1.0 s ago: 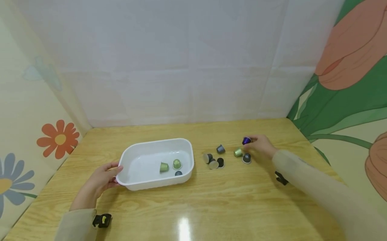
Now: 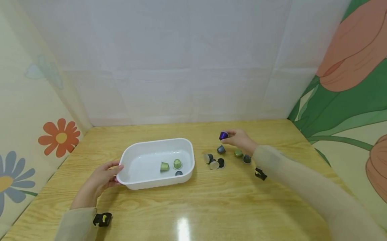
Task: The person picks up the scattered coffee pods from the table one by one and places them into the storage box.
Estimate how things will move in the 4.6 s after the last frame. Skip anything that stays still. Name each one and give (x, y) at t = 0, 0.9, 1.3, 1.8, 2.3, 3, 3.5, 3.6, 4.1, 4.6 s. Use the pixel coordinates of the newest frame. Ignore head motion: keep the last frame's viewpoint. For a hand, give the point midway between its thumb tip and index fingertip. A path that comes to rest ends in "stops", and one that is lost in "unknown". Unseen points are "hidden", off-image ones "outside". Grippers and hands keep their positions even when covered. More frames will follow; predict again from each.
purple coffee pod: (224, 135) (205, 135) (198, 136) (188, 138) (179, 139) (171, 141) (168, 143) (174, 154) stops
right hand: (216, 137) (196, 136) (189, 137) (180, 139) (171, 141) (162, 143) (159, 144) (160, 143) (172, 140) (192, 137)

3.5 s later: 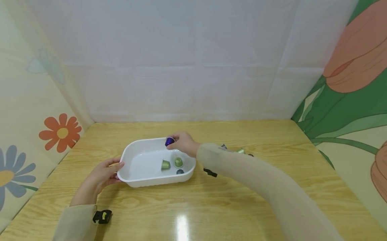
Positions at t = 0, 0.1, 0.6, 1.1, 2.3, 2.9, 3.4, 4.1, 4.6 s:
purple coffee pod: (169, 141) (176, 153) stops
right hand: (161, 142) (161, 141) (174, 138) (194, 136) (224, 139) (238, 142) (243, 147) (242, 154) (241, 157)

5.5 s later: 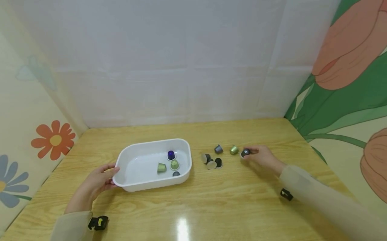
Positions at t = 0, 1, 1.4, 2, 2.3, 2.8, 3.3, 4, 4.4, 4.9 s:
dark gray coffee pod: (246, 153) (226, 151) (219, 150) (205, 150) (199, 150) (189, 153) (176, 154) (161, 161) (169, 171) (169, 171)
right hand: (236, 152) (218, 150) (211, 149) (198, 150) (190, 151) (180, 152) (167, 155) (152, 162) (153, 161) (178, 152)

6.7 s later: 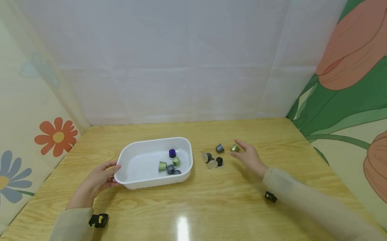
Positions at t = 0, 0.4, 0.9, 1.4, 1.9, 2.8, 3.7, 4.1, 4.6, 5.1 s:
light green coffee pod: (235, 149) (235, 149) (235, 147) (234, 146) (227, 141) (207, 139) (180, 141) (171, 144) (161, 151) (147, 158)
right hand: (227, 146) (227, 145) (225, 148) (224, 147) (218, 141) (197, 139) (170, 143) (162, 145) (150, 153) (136, 160)

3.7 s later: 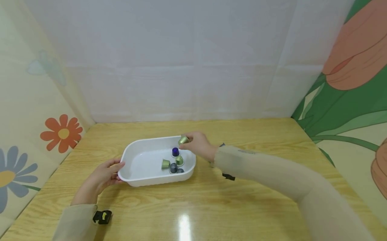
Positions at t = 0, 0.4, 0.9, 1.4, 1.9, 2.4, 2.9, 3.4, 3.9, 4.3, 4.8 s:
light green coffee pod: (183, 140) (174, 142) (164, 149) (150, 156) (154, 174) stops
right hand: (173, 141) (165, 144) (153, 151) (140, 158) (139, 158) (158, 151) (176, 145) (193, 143) (208, 140) (215, 141) (217, 144)

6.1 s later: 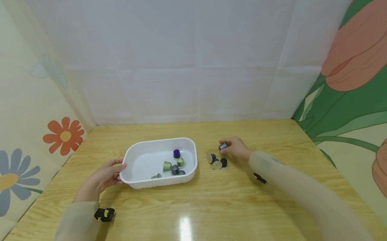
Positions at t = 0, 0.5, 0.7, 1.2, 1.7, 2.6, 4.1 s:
blue-gray coffee pod: (223, 146) (218, 141) (213, 139) (201, 137) (191, 137) (170, 141) (144, 173)
right hand: (213, 146) (208, 140) (204, 138) (190, 136) (181, 137) (159, 141) (174, 142)

